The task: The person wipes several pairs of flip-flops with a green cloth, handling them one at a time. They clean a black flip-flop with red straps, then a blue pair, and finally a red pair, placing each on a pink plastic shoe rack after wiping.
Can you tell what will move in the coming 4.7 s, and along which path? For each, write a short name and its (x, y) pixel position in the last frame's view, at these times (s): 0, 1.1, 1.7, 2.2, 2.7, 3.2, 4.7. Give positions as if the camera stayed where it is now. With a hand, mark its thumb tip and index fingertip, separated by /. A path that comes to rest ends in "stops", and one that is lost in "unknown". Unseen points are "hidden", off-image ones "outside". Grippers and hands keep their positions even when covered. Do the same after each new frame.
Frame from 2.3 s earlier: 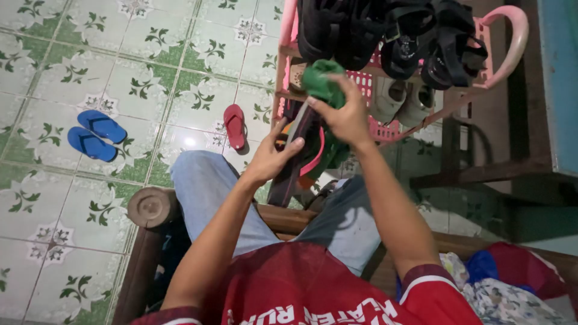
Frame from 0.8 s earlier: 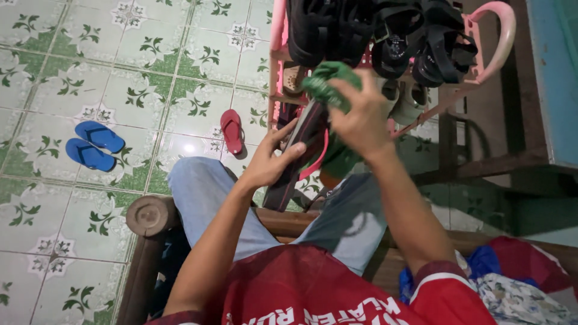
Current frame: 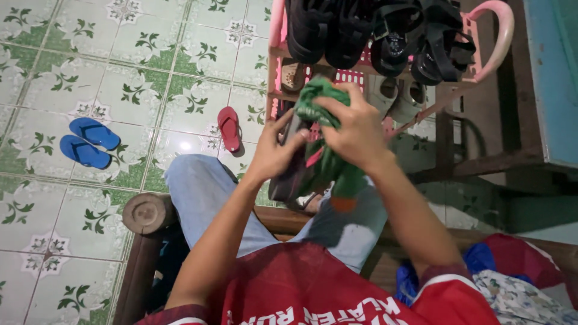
black flip-flop with red straps: (293, 161) (281, 128) (277, 110) (256, 104) (248, 94) (253, 95) (241, 85)
green cloth: (329, 126) (300, 161) (285, 131) (279, 175) (272, 149) (298, 151) (316, 144)
left hand: (307, 134)/(293, 108) (269, 96)/(293, 109) (259, 90)/(284, 104) (231, 77)/(259, 85) (226, 75)/(256, 86) (216, 77)/(250, 74) (250, 85)/(257, 91)
right hand: (326, 125)/(316, 100) (303, 188)/(286, 171) (290, 149)/(281, 127) (288, 176)/(280, 157) (283, 160)/(271, 136) (285, 159)/(305, 118) (330, 111)/(337, 101)

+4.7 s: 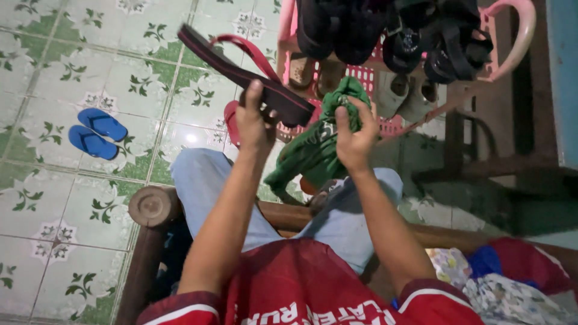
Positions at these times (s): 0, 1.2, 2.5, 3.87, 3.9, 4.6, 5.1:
black flip-flop with red straps: (246, 78) (255, 93) (287, 101) (290, 130) (289, 128) (286, 105) (288, 105)
green cloth: (321, 140) (320, 125) (297, 134) (321, 99) (319, 101) (279, 157) (284, 140)
left hand: (255, 78)/(262, 84) (260, 96)/(280, 96) (268, 97)/(281, 103) (278, 126)/(293, 132) (278, 126)/(293, 131) (271, 113)/(285, 124) (270, 115)/(285, 117)
right hand: (337, 106)/(344, 96) (318, 119)/(324, 107) (302, 145)/(300, 117) (306, 109)/(317, 85) (310, 107)/(315, 87) (282, 170)/(277, 153) (294, 156)/(283, 136)

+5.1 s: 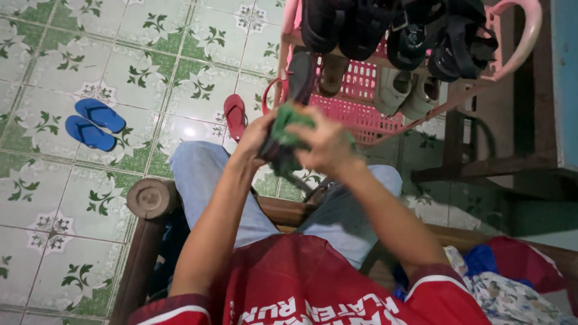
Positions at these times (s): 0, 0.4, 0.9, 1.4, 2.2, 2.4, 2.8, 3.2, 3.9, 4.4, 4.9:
black flip-flop with red straps: (294, 99) (288, 109) (292, 140) (303, 162) (297, 144) (300, 144) (302, 146) (296, 128) (302, 123) (290, 112) (278, 98)
green cloth: (290, 134) (299, 130) (335, 103) (345, 121) (342, 100) (345, 101) (347, 98) (317, 113) (337, 82) (308, 106) (285, 150)
left hand: (276, 108)/(291, 111) (277, 121)/(293, 126) (280, 145)/(287, 131) (283, 175)/(297, 158) (281, 152)/(290, 145) (283, 154)/(290, 147) (287, 147)/(298, 144) (283, 125)/(300, 129) (289, 125)/(300, 131) (278, 108)/(291, 112) (268, 101)/(283, 106)
right hand: (299, 150)/(289, 130) (304, 145)/(299, 124) (327, 102)/(335, 85) (335, 107)/(326, 102) (333, 108)/(339, 92) (334, 111)/(338, 94) (336, 110)/(340, 93) (310, 134)/(309, 115) (338, 88)/(338, 73) (303, 120)/(303, 107) (292, 160)/(285, 141)

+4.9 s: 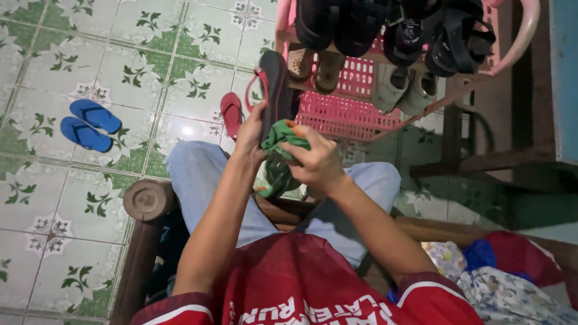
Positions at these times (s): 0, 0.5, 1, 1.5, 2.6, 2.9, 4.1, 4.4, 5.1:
black flip-flop with red straps: (274, 97) (284, 109) (262, 99) (252, 97) (279, 108) (287, 121) (289, 112) (250, 81) (244, 86)
green cloth: (281, 152) (304, 106) (289, 142) (288, 151) (286, 143) (303, 111) (302, 108) (277, 145) (282, 161)
left hand: (263, 101)/(279, 105) (274, 109)/(289, 115) (255, 103)/(264, 100) (253, 107)/(249, 100) (259, 112)/(290, 118) (272, 120)/(294, 128) (275, 112)/(296, 122) (234, 92)/(265, 89) (226, 89)/(261, 82)
right hand: (288, 162)/(281, 143) (303, 109)/(304, 96) (286, 145)/(287, 128) (294, 148)/(290, 133) (288, 148)/(283, 128) (300, 117)/(300, 101) (298, 119)/(298, 99) (279, 152)/(279, 131) (291, 167)/(285, 147)

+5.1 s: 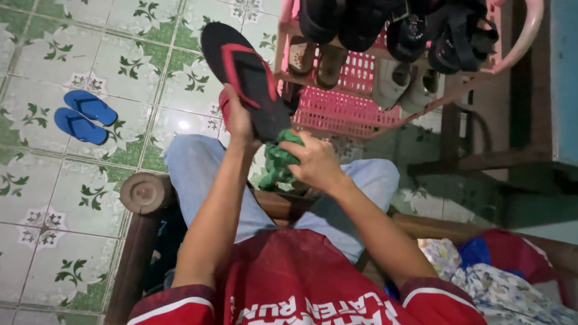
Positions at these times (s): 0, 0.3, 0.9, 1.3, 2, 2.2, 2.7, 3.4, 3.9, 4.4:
black flip-flop with red straps: (246, 81) (255, 82) (267, 119) (274, 139) (311, 140) (312, 135) (322, 99) (311, 114) (311, 114) hidden
green cloth: (282, 158) (311, 144) (313, 141) (312, 111) (329, 171) (326, 163) (326, 154) (319, 141) (240, 134) (198, 117)
left hand: (227, 83)/(262, 78) (236, 87)/(267, 80) (244, 115)/(268, 116) (257, 135)/(273, 138) (295, 165)/(292, 163) (292, 158)/(282, 157) (325, 100)/(318, 104) (305, 109)/(305, 116) (193, 99)/(188, 103) (153, 157)/(146, 161)
right hand: (290, 164)/(285, 144) (314, 136)/(315, 115) (317, 128)/(318, 108) (310, 122)/(311, 100) (330, 133)/(333, 131) (328, 127)/(332, 126) (339, 134)/(345, 134) (332, 120)/(335, 119) (236, 113)/(241, 104) (196, 105)/(197, 92)

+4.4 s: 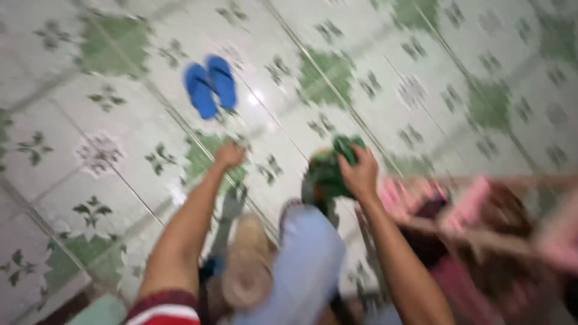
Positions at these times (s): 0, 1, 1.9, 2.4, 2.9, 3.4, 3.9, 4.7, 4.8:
green cloth: (332, 172) (320, 185) (346, 175) (454, 226) outside outside outside outside outside
blue flip-flop: (200, 90) (231, 129) (268, 126) (455, 176) (519, 324) outside outside outside outside
left hand: (250, 151)/(239, 145) (264, 171)/(251, 155) (282, 157)/(273, 138) (427, 223)/(437, 182) (529, 282)/(505, 241) (547, 282)/(553, 304) (544, 298)/(559, 315) (513, 284)/(520, 300) (510, 288)/(518, 289)
right hand: (340, 161)/(349, 149) (334, 165)/(339, 160) (373, 161)/(381, 154) (449, 202)/(480, 196) outside outside outside outside outside

